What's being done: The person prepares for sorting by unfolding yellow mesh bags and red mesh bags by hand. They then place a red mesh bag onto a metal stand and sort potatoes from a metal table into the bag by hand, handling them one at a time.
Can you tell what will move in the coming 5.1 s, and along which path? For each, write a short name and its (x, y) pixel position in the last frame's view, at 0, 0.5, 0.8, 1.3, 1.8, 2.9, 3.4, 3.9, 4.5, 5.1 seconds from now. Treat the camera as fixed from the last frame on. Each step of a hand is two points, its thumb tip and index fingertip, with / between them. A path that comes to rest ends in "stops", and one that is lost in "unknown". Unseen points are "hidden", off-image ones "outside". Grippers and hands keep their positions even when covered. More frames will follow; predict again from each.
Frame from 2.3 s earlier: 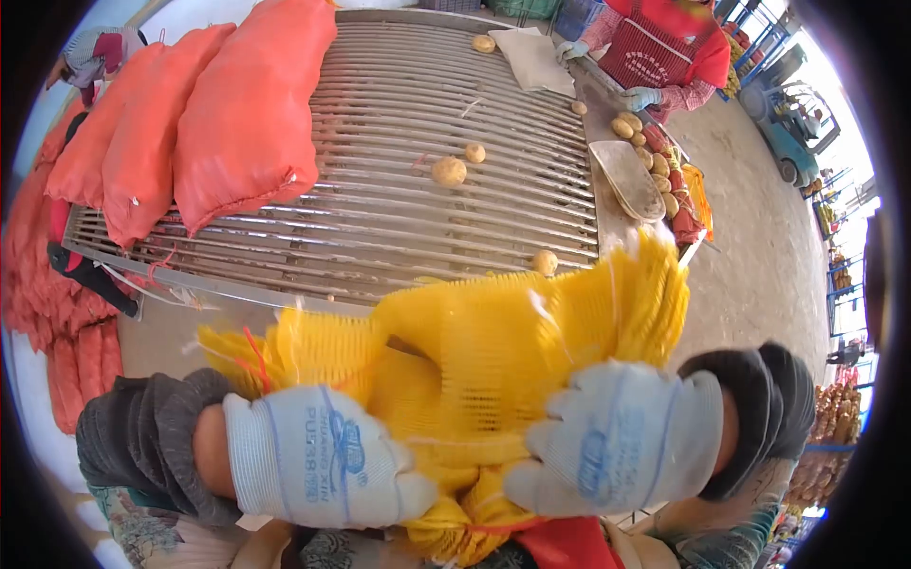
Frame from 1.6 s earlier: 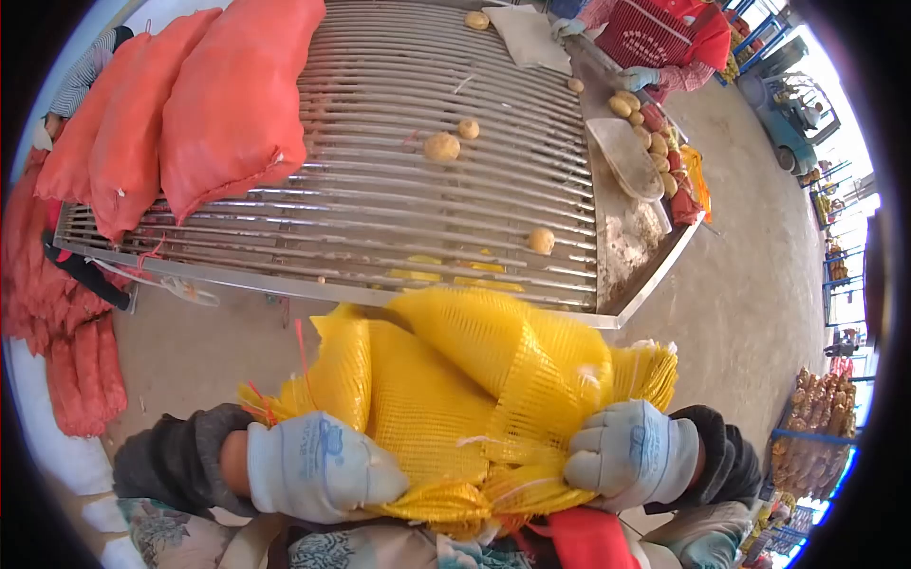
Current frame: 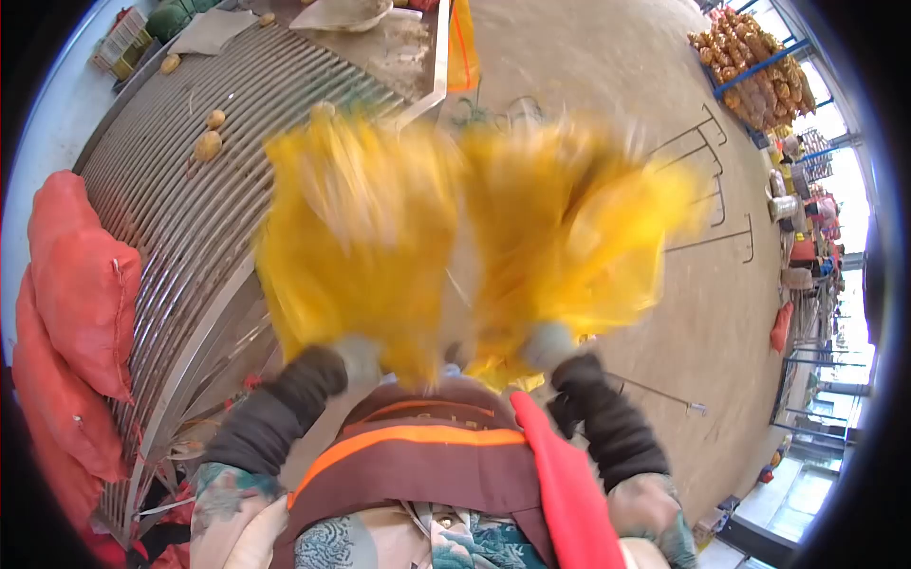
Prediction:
bundle of yellow mesh bags: (455, 256) (484, 304) (518, 354) (535, 306) (545, 320) (391, 208) (397, 210) (392, 225) (408, 242) (485, 219)
left hand: (382, 372)/(379, 358) (415, 377)/(413, 374) (429, 332)/(420, 322) (529, 310)/(516, 304) (561, 347)/(530, 303) (343, 227)/(333, 220) (366, 206)/(354, 189) (371, 228)/(361, 202) (375, 306)/(359, 280) (450, 333)/(437, 321)
right hand: (542, 345)/(552, 335) (572, 375)/(573, 361) (600, 337)/(604, 332) (565, 312)/(561, 309) (574, 320)/(543, 310) (380, 255)/(374, 222) (363, 223)/(361, 198) (456, 348)/(456, 349) (508, 408)/(504, 409) (581, 410)/(582, 409)

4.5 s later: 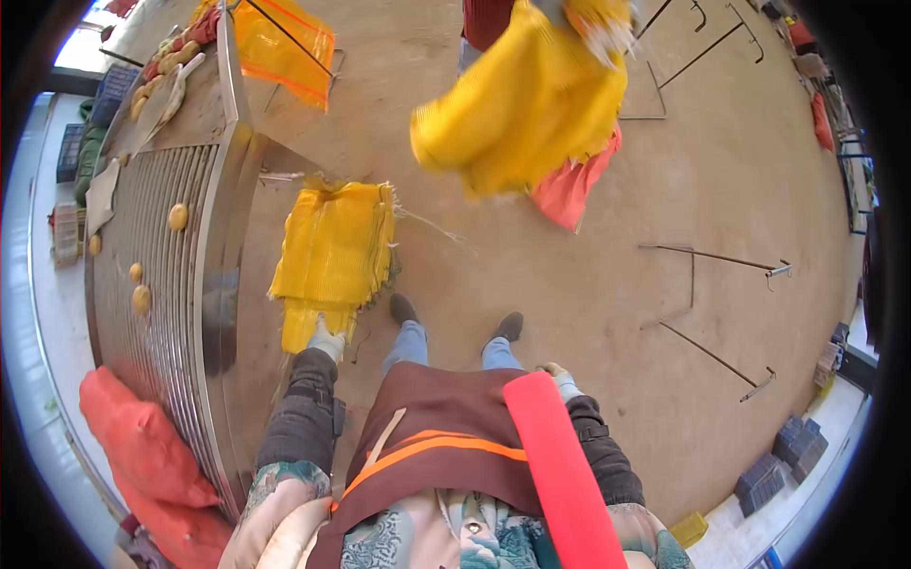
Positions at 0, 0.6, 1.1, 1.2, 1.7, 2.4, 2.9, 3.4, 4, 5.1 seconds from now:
metal bag stand: (676, 57) (676, 57) (676, 57) (676, 57) (676, 57) (676, 57) (676, 57) (686, 39) (730, 17) (454, 331)
left hand: (345, 332)/(322, 314) (427, 324)/(411, 314) (531, 189)/(522, 185) (526, 175)/(517, 173) (567, 151)/(557, 154) (567, 117)/(554, 119) (688, 11)/(666, 1) (682, 5)/(663, 3) (748, 8)/(747, 22) (403, 448)/(405, 450)
right hand: (538, 370)/(537, 370) (634, 334)/(639, 327) (673, 280)/(678, 280) (685, 280)/(688, 281) (734, 352)/(735, 356) (752, 139)/(754, 136) (743, 29)/(753, 28) (742, 19)/(742, 25) unknown

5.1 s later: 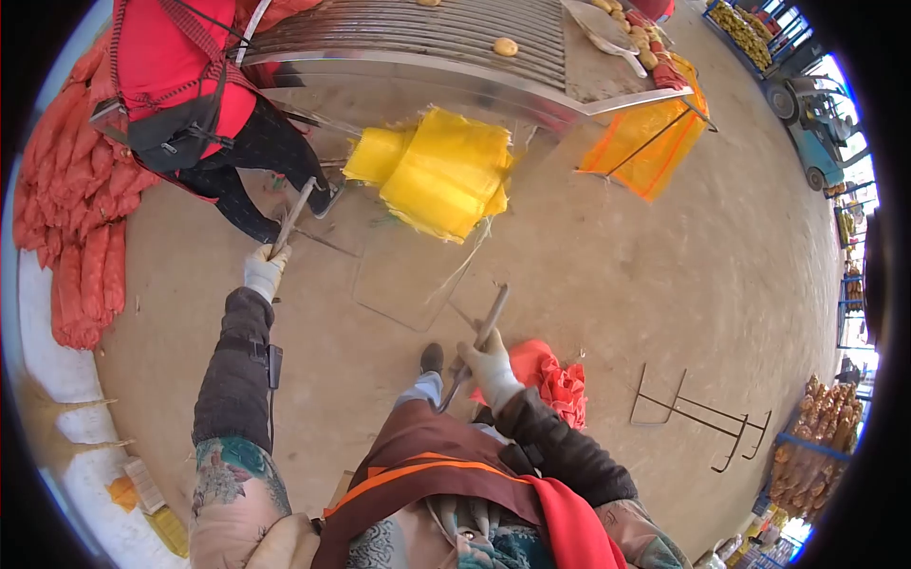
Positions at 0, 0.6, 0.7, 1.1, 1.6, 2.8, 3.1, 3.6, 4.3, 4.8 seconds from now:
metal bag stand: (391, 292) (493, 354) (494, 353) (421, 323) (334, 293) (340, 254) (316, 259) stops
metal bag stand: (697, 413) (697, 413) (697, 413) (697, 413) (697, 413) (697, 413) (697, 413) (713, 399) (617, 289) (540, 282)
left hand: (288, 247)/(283, 248) (361, 283)/(360, 289) (358, 294)/(358, 303) (275, 293)/(280, 290) (237, 282)/(226, 265) (407, 339)/(383, 322) (488, 467)/(473, 449) (582, 472)/(573, 461) (601, 428)/(582, 411) (554, 342)/(565, 351)
right hand: (460, 343)/(475, 322) (609, 363)/(609, 358) (628, 359)/(628, 353) (538, 302)/(536, 298) (378, 313)/(388, 300) (696, 467)/(707, 473) (728, 445)/(738, 445) (734, 405)/(730, 408) (610, 349)/(609, 345) (621, 252)/(641, 223)

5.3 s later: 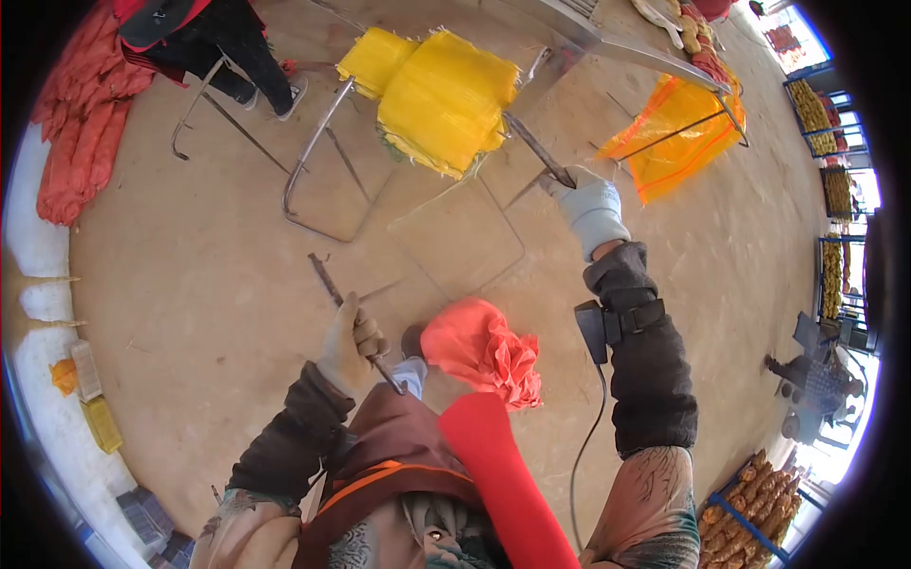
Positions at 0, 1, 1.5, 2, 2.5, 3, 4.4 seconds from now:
metal bag stand: (448, 235) (340, 312) (353, 322) (348, 318) (335, 291) stops
red mesh bag: hidden hidden (527, 362) (559, 377) (583, 429) (601, 433) (534, 370)
bundle of red mesh bags: (481, 351) (481, 351) (481, 351) (481, 351) (481, 351) (481, 351) (515, 374)
left hand: (355, 295)/(357, 327) (297, 333)/(267, 318) (468, 378)/(460, 358) (473, 377)/(463, 358) (543, 413)/(546, 389) (601, 420)/(597, 411) (506, 370)/(498, 365)
right hand: (547, 182)/(562, 183) (448, 406)/(450, 406) (506, 390)/(504, 379) (565, 393)/(563, 385) (627, 456)/(624, 451) (572, 455)/(576, 449) (537, 395)/(544, 389)

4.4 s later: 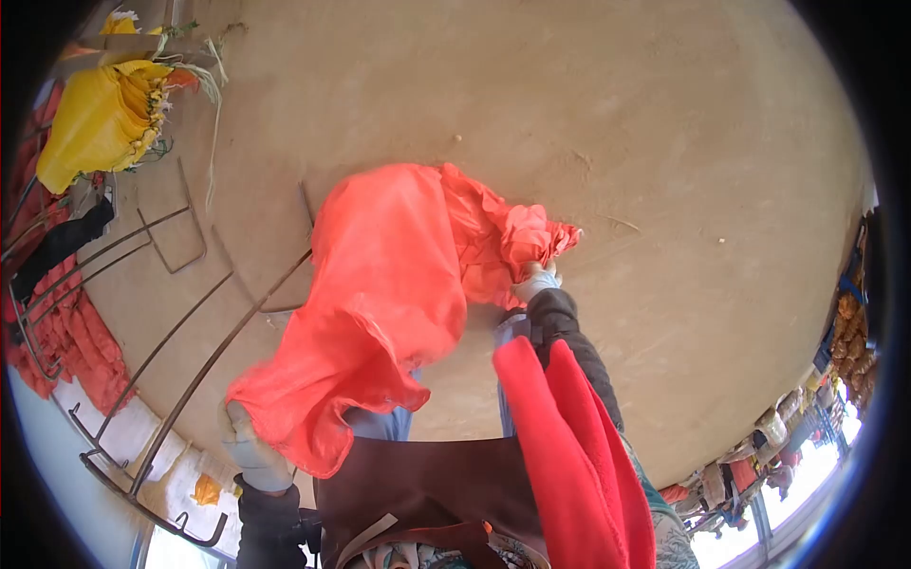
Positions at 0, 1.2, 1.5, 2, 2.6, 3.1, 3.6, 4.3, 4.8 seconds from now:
red mesh bag: (370, 320) outside outside hidden (133, 499) (150, 520) hidden (168, 535) (183, 536)
bundle of red mesh bags: (505, 242) outside outside (376, 257) stops
left hand: (231, 403)/(246, 383) outside unknown
right hand: (516, 289)/(532, 266) outside/(312, 549) outside unknown

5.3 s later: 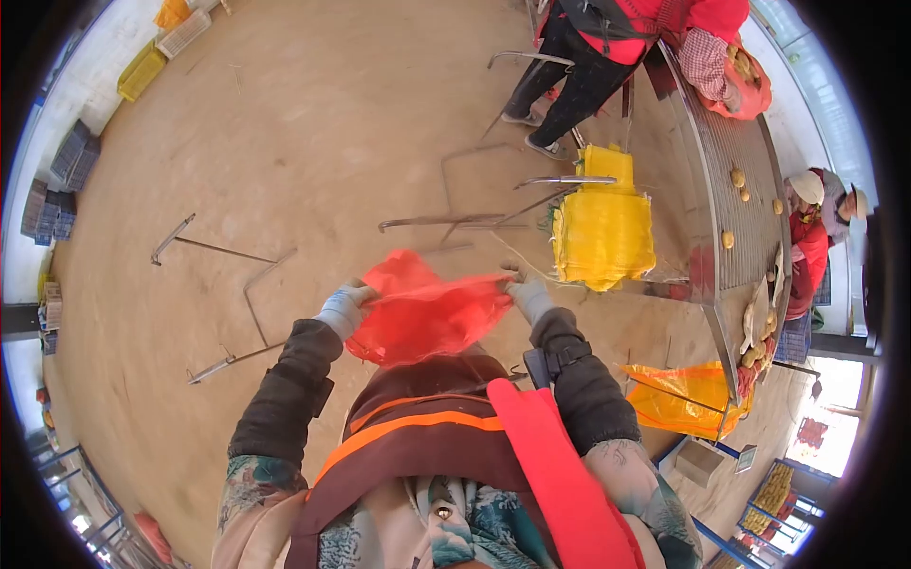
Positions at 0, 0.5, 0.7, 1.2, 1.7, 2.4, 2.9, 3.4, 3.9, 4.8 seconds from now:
red mesh bag: (424, 313) (437, 274) (438, 274) (451, 294) (454, 293) (455, 307) (449, 302) (423, 293) stops
left hand: (378, 306)/(376, 297) (396, 246)/(389, 253) (398, 236)/(390, 245) (392, 301)/(383, 281) (384, 348)/(397, 337) (415, 403)/(412, 385) (410, 412)/(430, 371) (451, 397)/(459, 375) (600, 354)/(586, 335) (600, 211)/(593, 191)
right hand: (496, 281)/(499, 278) (507, 228)/(507, 222) (503, 235)/(501, 228) (521, 276)/(518, 258) (514, 346)/(517, 326) (511, 376)/(519, 361) (501, 360)/(496, 336) (600, 334)/(604, 312) (707, 291)/(724, 267) (707, 276)/(713, 262)

